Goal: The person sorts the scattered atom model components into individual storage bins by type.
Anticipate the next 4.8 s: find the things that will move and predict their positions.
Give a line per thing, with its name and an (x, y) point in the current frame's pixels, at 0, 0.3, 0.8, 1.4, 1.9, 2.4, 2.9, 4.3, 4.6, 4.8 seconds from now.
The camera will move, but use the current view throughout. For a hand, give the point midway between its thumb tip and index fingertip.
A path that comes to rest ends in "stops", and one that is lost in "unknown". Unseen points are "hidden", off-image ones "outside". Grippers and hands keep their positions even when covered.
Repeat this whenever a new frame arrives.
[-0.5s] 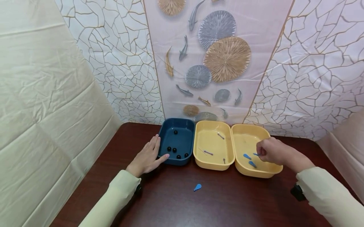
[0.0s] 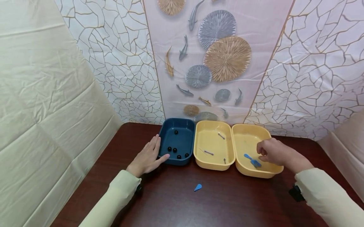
blue teardrop-shaped model piece: (198, 187) (198, 187) (198, 187) (198, 187) (198, 187) (198, 188) (196, 188) (230, 156) (240, 152) (246, 149)
right hand: (261, 156) (253, 152) (232, 153) (212, 167) (203, 182) (202, 188) (203, 186) (237, 156) (247, 154) (251, 152)

